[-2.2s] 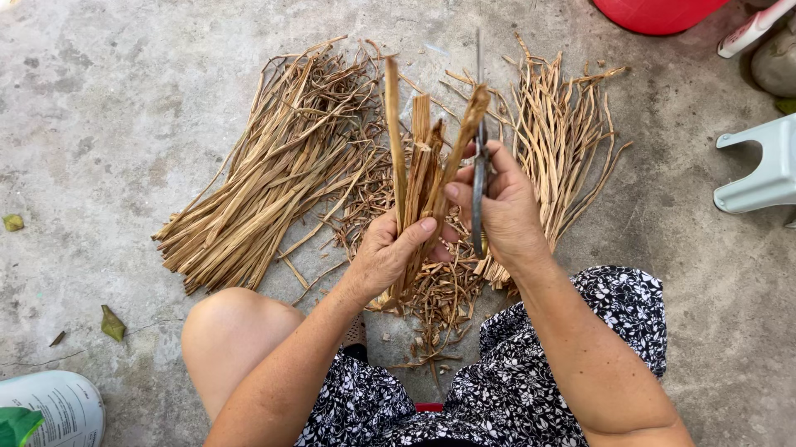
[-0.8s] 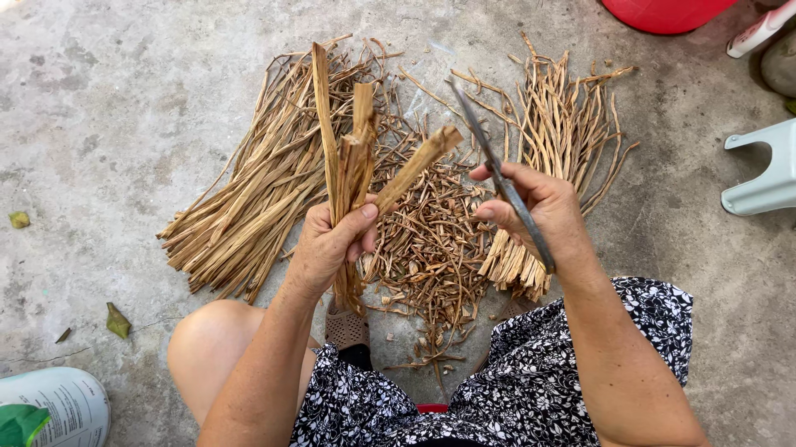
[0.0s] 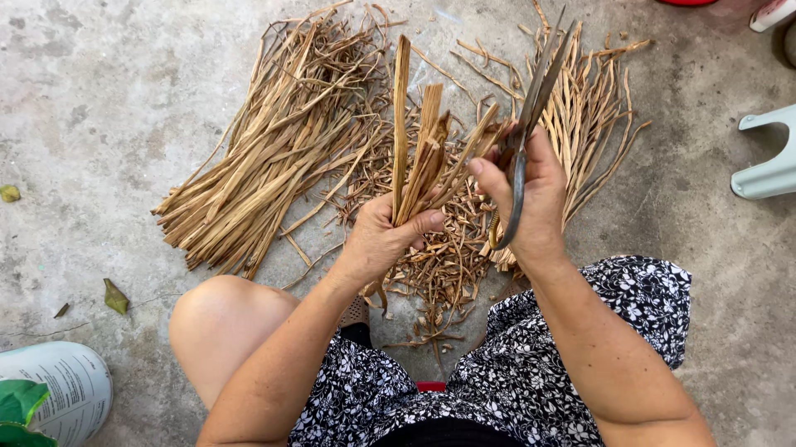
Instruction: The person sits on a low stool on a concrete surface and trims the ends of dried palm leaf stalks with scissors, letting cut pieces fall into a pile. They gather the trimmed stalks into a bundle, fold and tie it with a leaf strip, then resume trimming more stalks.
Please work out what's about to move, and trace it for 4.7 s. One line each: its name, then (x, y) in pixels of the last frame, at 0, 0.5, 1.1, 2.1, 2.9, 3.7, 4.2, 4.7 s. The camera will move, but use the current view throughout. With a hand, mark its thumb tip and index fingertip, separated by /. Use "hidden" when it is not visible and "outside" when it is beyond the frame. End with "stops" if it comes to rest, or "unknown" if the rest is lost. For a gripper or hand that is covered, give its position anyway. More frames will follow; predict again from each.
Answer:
large metal scissors: (524, 134) (521, 130) (477, 189) (517, 135) (500, 152) (474, 173) (416, 219) (419, 223)
handful of dried palm leaf stalks: (413, 186) (407, 181) (347, 183) (393, 196) (393, 205) (380, 222) (355, 206) (364, 207)
left hand: (436, 218)/(441, 197) (429, 197)/(436, 193) (379, 204)/(380, 193) (412, 217)/(425, 217) (415, 222)/(415, 214) (402, 232)/(407, 222) (376, 206)/(380, 194) (387, 209)/(394, 198)
right hand: (475, 163)/(496, 137) (477, 159)/(487, 130) (458, 221)/(460, 174) (460, 171)/(486, 132) (434, 200)/(472, 151) (426, 209)/(449, 171) (383, 246)/(407, 191) (385, 244)/(406, 200)

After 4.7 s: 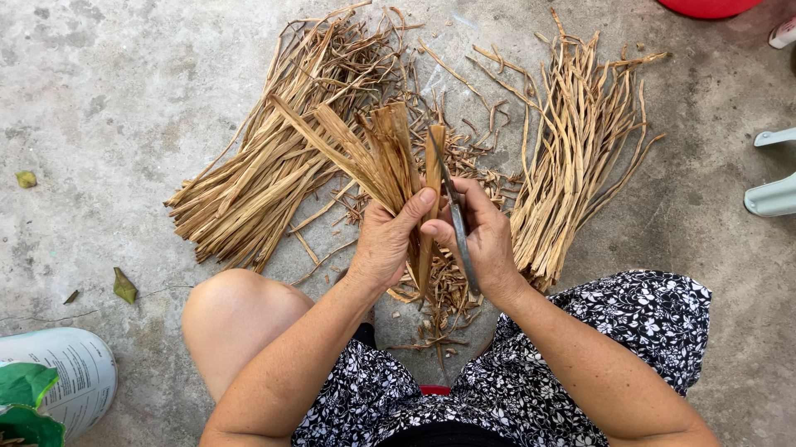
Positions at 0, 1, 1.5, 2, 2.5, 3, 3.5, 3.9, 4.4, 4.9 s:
large metal scissors: (454, 209) (503, 178) (505, 158) (549, 138) (550, 142) (464, 196) (505, 167) (620, 128) (754, 130) (669, 116)
handful of dried palm leaf stalks: (400, 192) (425, 202) (434, 219) (388, 195) (391, 194) (370, 191) (379, 207) (360, 213) (315, 221) (282, 201)
left hand: (424, 194)/(429, 185) (453, 203)/(455, 192) (461, 225)/(461, 202) (417, 194)/(419, 194) (432, 208)/(434, 199) (412, 192)/(412, 182) (417, 234)/(416, 226) (392, 244)/(390, 235) (350, 249)/(351, 240) (325, 227)/(332, 210)
right hand: (421, 228)/(440, 187) (456, 200)/(477, 166) (461, 185)/(482, 154) (492, 165)/(519, 132) (493, 166)/(515, 137) (427, 230)/(439, 195) (463, 199)/(478, 168) (560, 148)/(586, 120) (698, 127)/(741, 102) (613, 136)/(640, 115)

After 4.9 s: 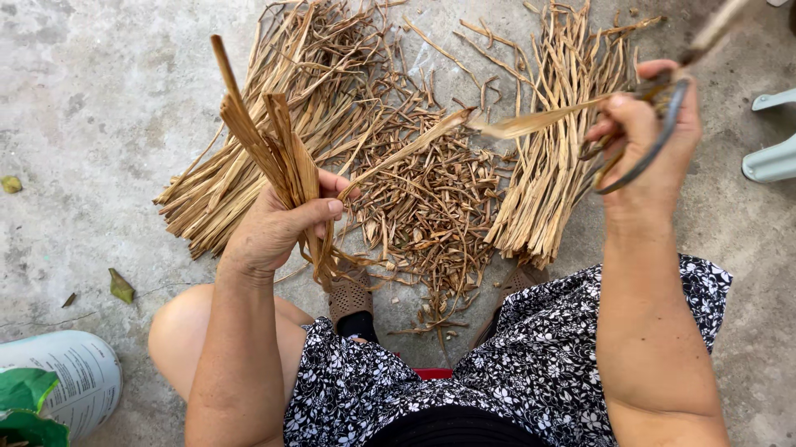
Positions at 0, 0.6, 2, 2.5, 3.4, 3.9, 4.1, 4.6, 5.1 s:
large metal scissors: (672, 79) (606, 98) (494, 191) (506, 151) (529, 159) (467, 192) (500, 165) (452, 205) (494, 177)
handful of dried palm leaf stalks: (296, 184) (283, 187) (353, 196) (357, 193) (399, 210) (397, 212) (396, 215) (400, 230) (397, 231)
left hand: (339, 207)/(345, 191) (331, 205)/(332, 184) (391, 197)/(393, 193) (395, 199)/(396, 197) (429, 213)/(416, 203) (428, 218)/(417, 208) (436, 218)/(426, 217) (437, 225)/(435, 233) (434, 236)/(435, 236)
right hand: (616, 104)/(642, 81) (557, 127)/(568, 106) (469, 212)/(463, 179) (482, 180)/(483, 160) (494, 180)/(505, 128) (458, 232)/(457, 171) (473, 198)/(478, 144) (458, 245)/(453, 182) (474, 216)/(473, 156)

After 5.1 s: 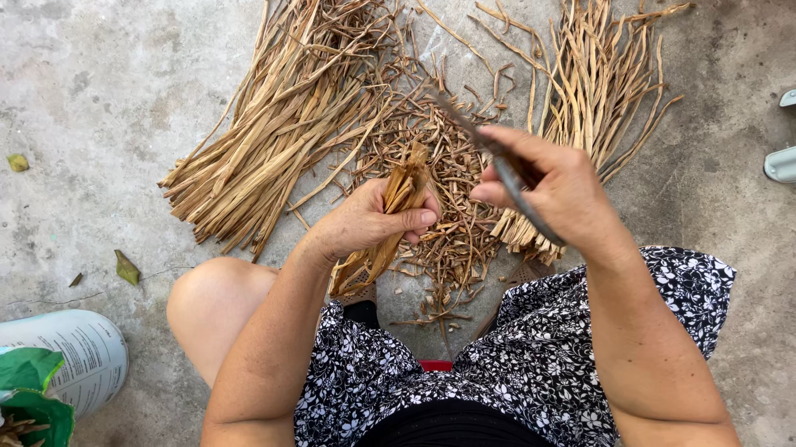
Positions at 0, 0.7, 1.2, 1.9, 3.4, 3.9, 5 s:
large metal scissors: (496, 156) (484, 125) (585, 68) (453, 257) (489, 162) (487, 166) (559, 112)
handful of dried palm leaf stalks: (396, 211) (367, 161) (562, 84) (384, 175) (415, 177) (414, 179) (393, 169)
left hand: (433, 217)/(434, 217) (403, 121)/(404, 129) (461, 131)/(472, 130) (349, 96)/(368, 83) (429, 178)/(443, 180) (427, 181)/(441, 181) (402, 175)/(420, 182)
right hand: (473, 197)/(475, 134) (440, 187)/(456, 114) (519, 96)/(552, 53) (442, 278)/(429, 246) (485, 216)/(491, 148) (483, 219)/(486, 155) (527, 138)/(536, 117)

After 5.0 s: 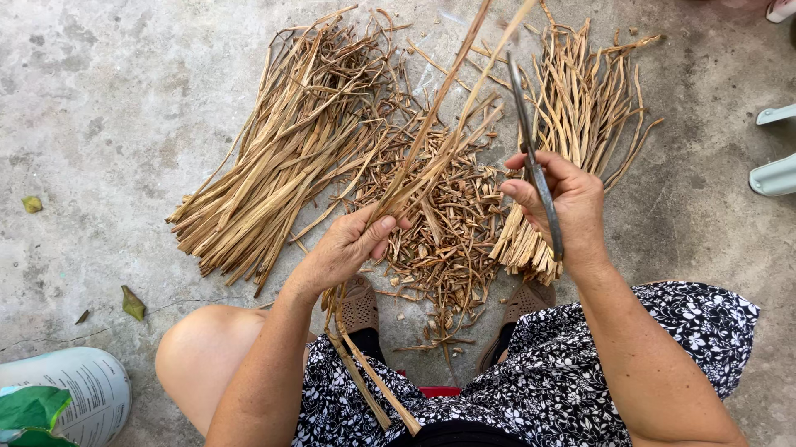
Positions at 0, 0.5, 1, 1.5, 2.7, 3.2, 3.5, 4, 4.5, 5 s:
large metal scissors: (532, 161) (567, 135) (579, 128) (420, 263) (481, 156) (473, 178) (468, 202) (441, 224) (454, 210) (400, 208)
handful of dried palm leaf stalks: (383, 214) (392, 232) (360, 221) (328, 235) (289, 223) (310, 218) (317, 214) (319, 205) (307, 182) (342, 167)
left hand: (392, 220)/(409, 225) (392, 246)/(405, 253) (366, 229)/(390, 240) (326, 225)/(360, 235) (282, 224)/(316, 237) (302, 210)/(340, 233) (323, 212)/(350, 227) (338, 205)/(353, 192) (324, 191)/(342, 181) (330, 132)/(360, 146)
right hand: (505, 185)/(513, 166) (547, 161)/(546, 127) (553, 148)/(548, 141) (427, 279)/(400, 271) (466, 167)/(460, 165) (453, 206)/(451, 179) (445, 225)/(448, 198) (426, 259)/(431, 215) (431, 234)/(435, 198) (380, 251)/(388, 205)

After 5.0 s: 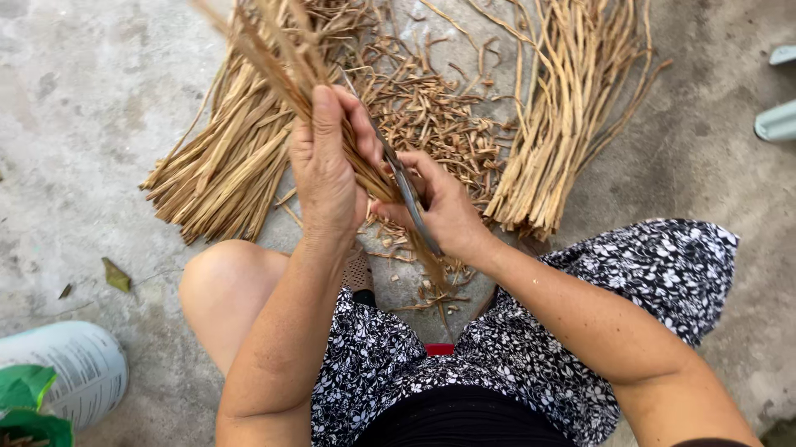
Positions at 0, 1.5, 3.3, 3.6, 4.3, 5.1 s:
large metal scissors: (397, 170) outside (590, 220) (436, 294) (390, 306) (460, 234)
handful of dried palm leaf stalks: (336, 130) (604, 103) hidden hidden hidden hidden
left hand: (322, 94)/(353, 107) (654, 28)/(648, 41) (521, 33)/(500, 21) (35, 330)/outside (181, 382)/(175, 381) unknown
right hand: (379, 214)/(385, 168) outside (561, 238)/(548, 225) (424, 310)/(416, 302) (374, 326)/(367, 308) (470, 239)/(448, 241)

